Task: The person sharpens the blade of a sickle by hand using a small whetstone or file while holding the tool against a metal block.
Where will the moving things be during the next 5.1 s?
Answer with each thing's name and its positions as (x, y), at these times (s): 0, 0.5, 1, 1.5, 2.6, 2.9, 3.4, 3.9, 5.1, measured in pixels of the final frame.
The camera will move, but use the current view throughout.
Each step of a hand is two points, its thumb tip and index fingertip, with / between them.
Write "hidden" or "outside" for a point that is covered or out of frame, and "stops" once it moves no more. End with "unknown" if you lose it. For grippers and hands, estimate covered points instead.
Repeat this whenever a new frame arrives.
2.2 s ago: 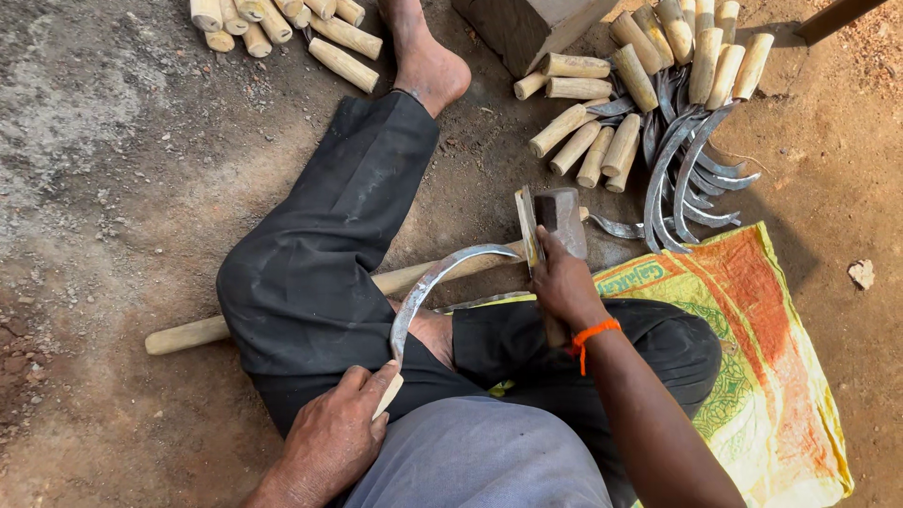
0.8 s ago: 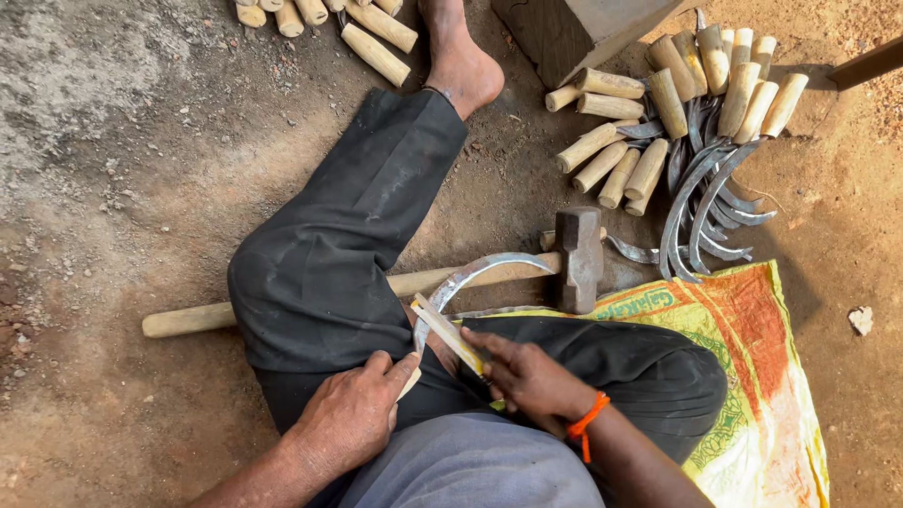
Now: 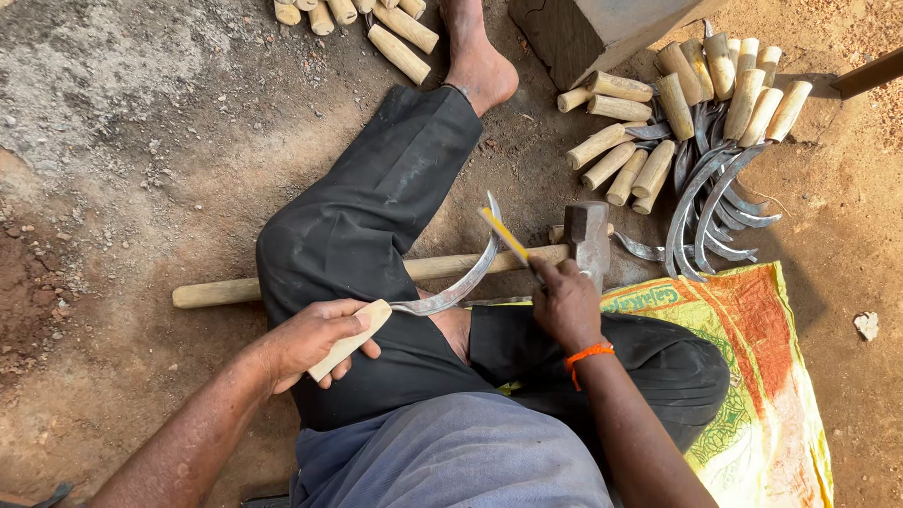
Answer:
sickle with pale wooden handle: (430, 305) (431, 191) outside (547, 3) (570, 256) (564, 293) (504, 280) (507, 264) outside
metal file with wooden handle: (528, 262) (553, 264) (544, 265) (543, 266) (566, 259) stops
yellow saw blade strip: (505, 236) (567, 232) (551, 233) (551, 235) (567, 228) stops
left hand: (365, 320)/(376, 309) (397, 276)/(400, 219) (435, 149)/(477, 108) (426, 178)/(461, 155) (536, 302)/(542, 189) (559, 322)/(573, 250) (515, 294)/(533, 240) (528, 257)/(540, 217) (493, 124)/(502, 124)
right hand: (536, 289)/(531, 258) (550, 276)/(546, 252) (542, 278)/(548, 251) (540, 279)/(552, 252) (614, 406)/(638, 362) (633, 418)/(647, 377) (609, 386)/(606, 365) (632, 376)/(628, 351) (518, 94)/(535, 38)

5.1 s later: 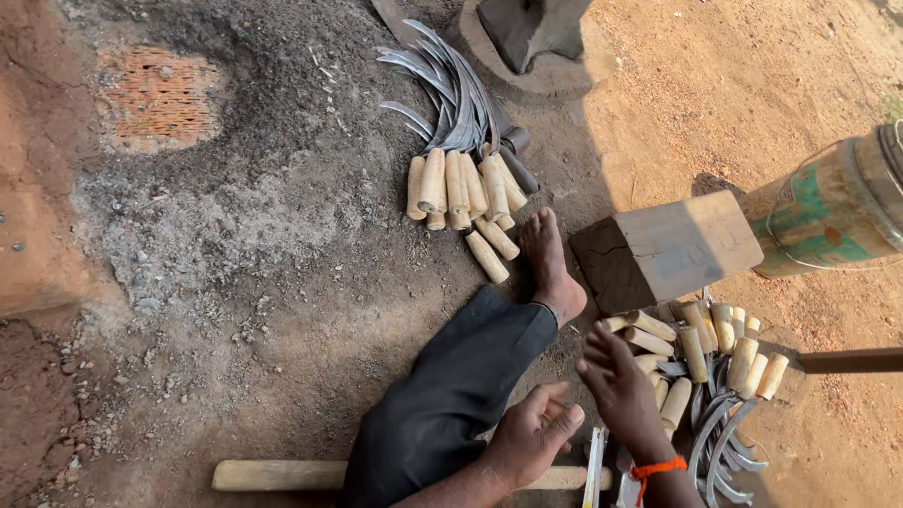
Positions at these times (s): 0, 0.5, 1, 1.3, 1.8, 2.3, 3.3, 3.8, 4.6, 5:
sickle with pale wooden handle: (727, 430) (727, 430) (727, 430) (727, 430) (737, 441) (780, 487) outside outside outside outside
metal file with wooden handle: (593, 480) outside (634, 498) outside outside outside outside outside outside outside
yellow saw blade strip: (593, 466) (592, 463) (594, 442) (572, 471) (572, 471) (572, 471) (572, 471) (572, 471) (572, 471) (603, 477)
left hand: (577, 409)/(563, 387) (592, 445)/(585, 407) (730, 491)/(713, 472) (737, 474)/(719, 462) (757, 484)/(752, 479) (839, 504)/outside outside outside outside outside
right hand: (582, 368)/(600, 326) outside/(572, 495) outside/(571, 497) outside outside/(610, 495) outside/(604, 495) outside outside outside outside

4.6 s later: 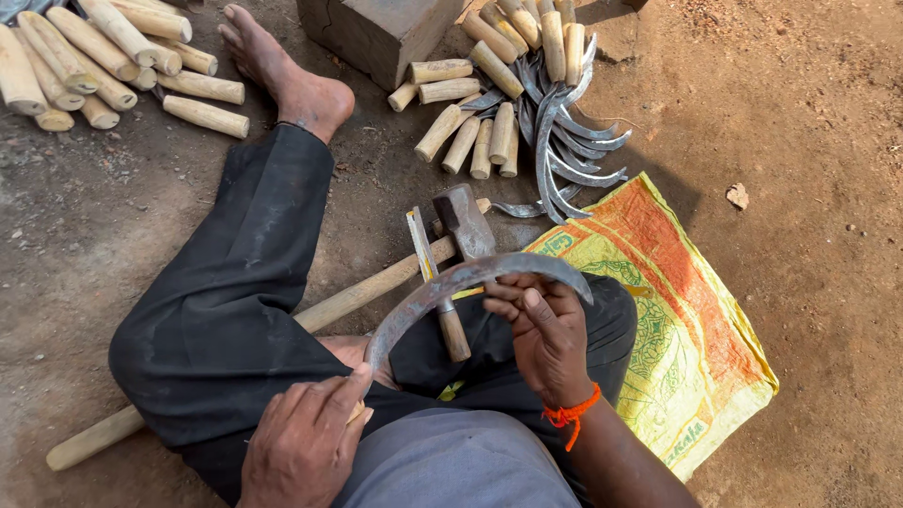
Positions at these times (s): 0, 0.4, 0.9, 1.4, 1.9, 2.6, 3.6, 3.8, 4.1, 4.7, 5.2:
sickle with pale wooden handle: (420, 301) (338, 308) (331, 321) (336, 323) (339, 312) (438, 243) (418, 227) stops
metal file with wooden handle: (437, 286) (455, 263) (422, 315) (422, 321) (404, 302) (707, 370) hidden hidden hidden (705, 372) (675, 351)
yellow saw blade strip: (422, 247) (452, 228) (415, 293) (406, 304) (391, 279) (710, 339) hidden hidden hidden (720, 338) (686, 332)
yellow saw blade strip: (638, 291) (638, 291) (638, 291) (638, 291) (638, 291) (638, 291) (602, 226) (512, 237) (473, 227) (528, 256) (554, 298)
left hand: (369, 417)/(364, 360) (340, 439)/(324, 376) (326, 424)/(327, 390) (320, 428)/(328, 386) (328, 420)/(329, 378) (376, 241)/(397, 229) (503, 232)/(515, 211) (478, 222)/(512, 222) (433, 206)/(474, 209) (528, 241)/(535, 244) (554, 312)/(540, 293)
right hand: (533, 296)/(525, 273) (454, 290)/(466, 247) (434, 323)/(425, 286) (447, 335)/(427, 302) (417, 324)/(401, 288) (690, 379)/(709, 366) (610, 260)/(598, 254) (528, 267)/(514, 263) (485, 256)/(473, 252) (537, 294)/(544, 260) (630, 362)/(654, 355)

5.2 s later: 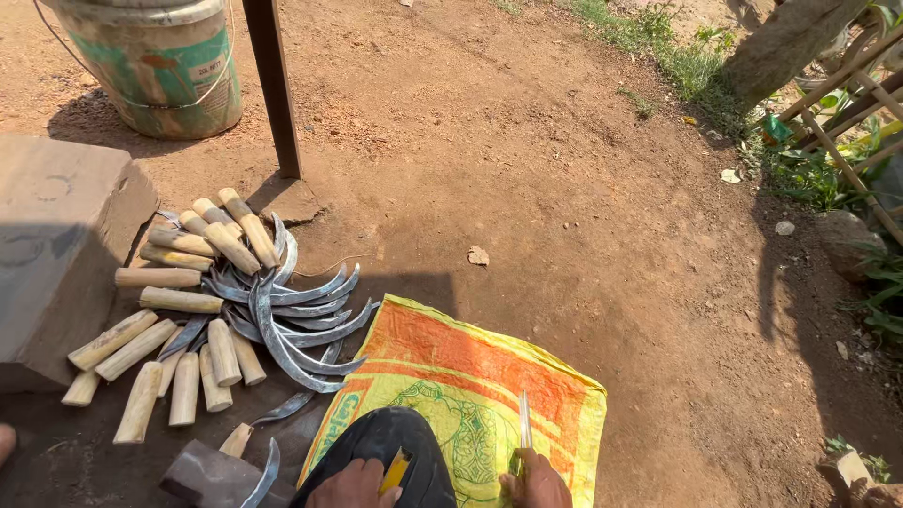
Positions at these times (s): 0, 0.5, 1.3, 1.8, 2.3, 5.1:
metal file with wooden handle: (526, 444) (545, 430) outside outside outside hidden
yellow saw blade strip: (523, 421) (542, 427) outside outside (270, 507) hidden
yellow saw blade strip: (394, 473) (417, 474) hidden hidden hidden hidden
left hand: (394, 495)/(371, 484) (331, 446)/(296, 428) outside outside outside outside
right hand: (505, 475)/(522, 451) (503, 422)/(513, 414) unknown

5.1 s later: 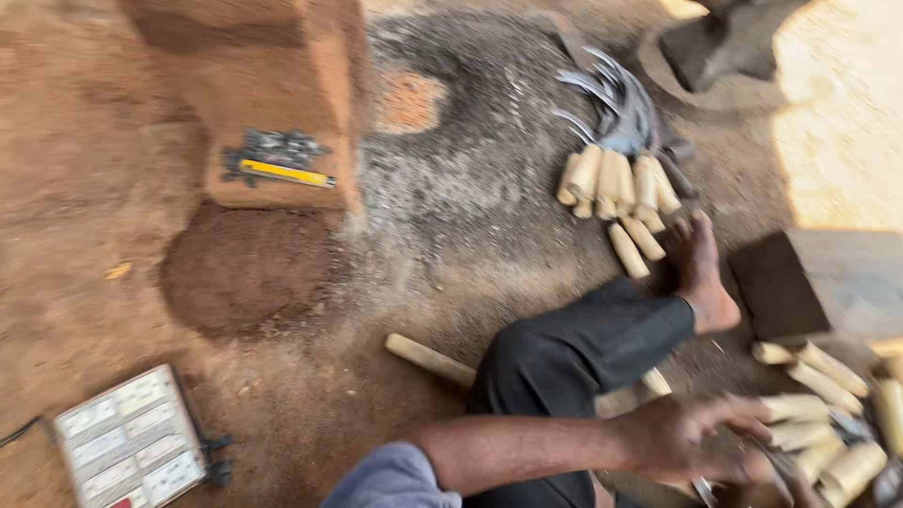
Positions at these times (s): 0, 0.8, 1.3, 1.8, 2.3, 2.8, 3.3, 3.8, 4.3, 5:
sickle with pale wooden handle: hidden (717, 477) (763, 480) outside stops
left hand: (744, 437)/(747, 390) (699, 460)/(669, 443) (717, 461)/(705, 442) outside outside outside outside outside outside outside
right hand: (764, 473)/(782, 451) outside outside outside outside outside outside outside outside outside

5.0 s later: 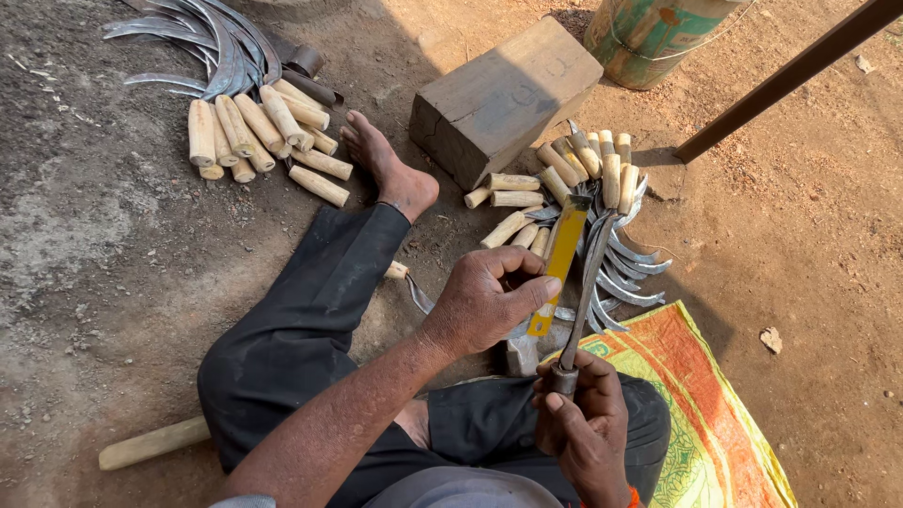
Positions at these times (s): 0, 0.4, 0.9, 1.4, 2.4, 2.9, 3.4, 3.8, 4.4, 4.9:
sickle with pale wooden handle: (426, 303) (426, 303) (426, 303) (426, 303) (426, 303) (426, 303) (426, 303) (426, 303) (444, 330) (447, 334)
metal file with wooden handle: (576, 332) (578, 328) (566, 333) (565, 336) (478, 377) (455, 382) (574, 375) (490, 339) (513, 351) (487, 361)
yellow saw blade strip: (557, 265) (568, 239) (554, 271) (555, 277) (461, 353) (437, 359) (546, 358) (471, 313) (498, 331) (475, 350)
left hand: (553, 287)/(547, 286) (560, 265)/(555, 265) (554, 291)/(549, 283) (554, 296)/(548, 288) (381, 234)/(375, 221) (452, 229)/(448, 195) (419, 255)/(414, 247) (404, 234)/(402, 230) (454, 329)/(435, 329) (456, 341)/(434, 338)
right hand: (554, 395)/(568, 356) (557, 394)/(573, 351) (548, 397)/(561, 352) (545, 400)/(560, 358) (491, 409)/(490, 371) (469, 419)/(467, 380) (591, 407)/(584, 379) (506, 389)/(507, 352) (529, 397)/(530, 351) (510, 399)/(500, 361)

